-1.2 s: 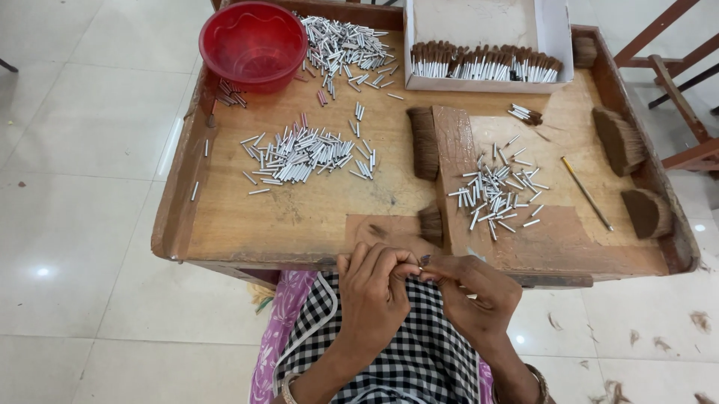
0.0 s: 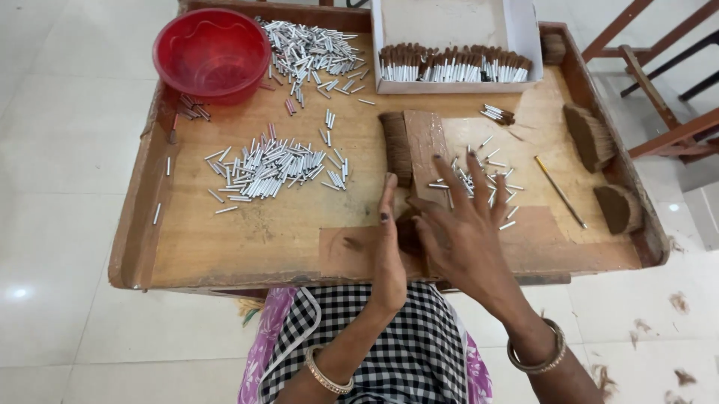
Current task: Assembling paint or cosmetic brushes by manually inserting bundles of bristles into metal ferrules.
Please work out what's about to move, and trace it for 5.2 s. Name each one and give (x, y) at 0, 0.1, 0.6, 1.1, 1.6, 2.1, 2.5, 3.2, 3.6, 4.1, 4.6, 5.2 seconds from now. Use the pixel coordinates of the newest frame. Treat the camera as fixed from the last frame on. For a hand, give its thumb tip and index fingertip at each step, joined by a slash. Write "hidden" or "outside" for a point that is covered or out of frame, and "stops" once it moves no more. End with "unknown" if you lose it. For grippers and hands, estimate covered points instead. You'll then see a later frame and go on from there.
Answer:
small brown bristle bundle: (407, 232) (406, 232) (409, 250) (407, 251) (405, 251) (402, 252) (402, 252) (402, 252) (402, 252) (402, 252) (402, 252) (408, 250)
silver metal ferrule: hidden hidden hidden hidden hidden hidden hidden (372, 293) (372, 289) (368, 289) (382, 306) hidden
thin tuft of brown bristles: hidden hidden hidden hidden (430, 265) (413, 288) (381, 277) (382, 295) (380, 292) (372, 294) (389, 307) hidden
left hand: (380, 216)/(392, 179) (378, 215)/(391, 180) (381, 226)/(402, 191) (405, 256)/(406, 235) (418, 259)/(420, 249) (401, 286)/(407, 282) (296, 255)/(292, 244) (362, 288)/(359, 290) (359, 286)/(360, 286) (363, 288)/(360, 283) (368, 298)/(372, 301) (399, 262)/(391, 224)
right hand: (421, 226)/(415, 207) (410, 225)/(412, 211) (415, 266)/(416, 239) (415, 254)/(418, 244) (432, 265)/(440, 258) (448, 279)/(432, 276) (400, 275)/(381, 269) (391, 284)/(387, 285) (399, 292)/(386, 281) (396, 295)/(376, 281) (409, 303)/(396, 306) (417, 250)/(414, 239)

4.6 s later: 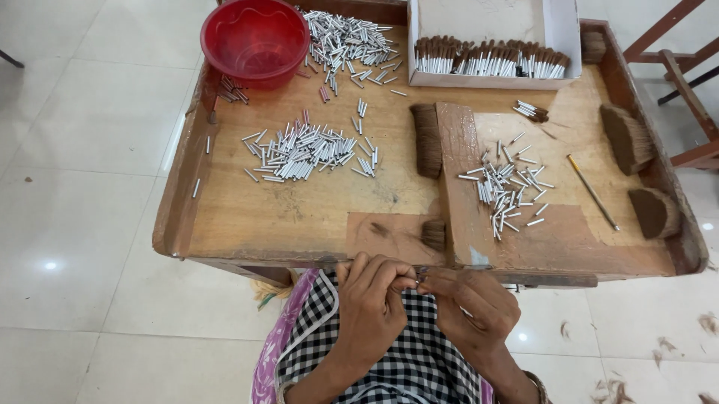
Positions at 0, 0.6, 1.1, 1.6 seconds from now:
small brown bristle bundle: (434, 233) (439, 232) (448, 227) (438, 236)
thin tuft of brown bristles: hidden hidden (454, 237) (447, 264)
left hand: (399, 273)/(404, 276) (429, 243)/(424, 206) (438, 224)/(437, 206) (439, 259)/(436, 260)
right hand: (440, 280)/(430, 279) (447, 233)/(445, 222) (458, 241)/(461, 233) (472, 258)/(460, 251)

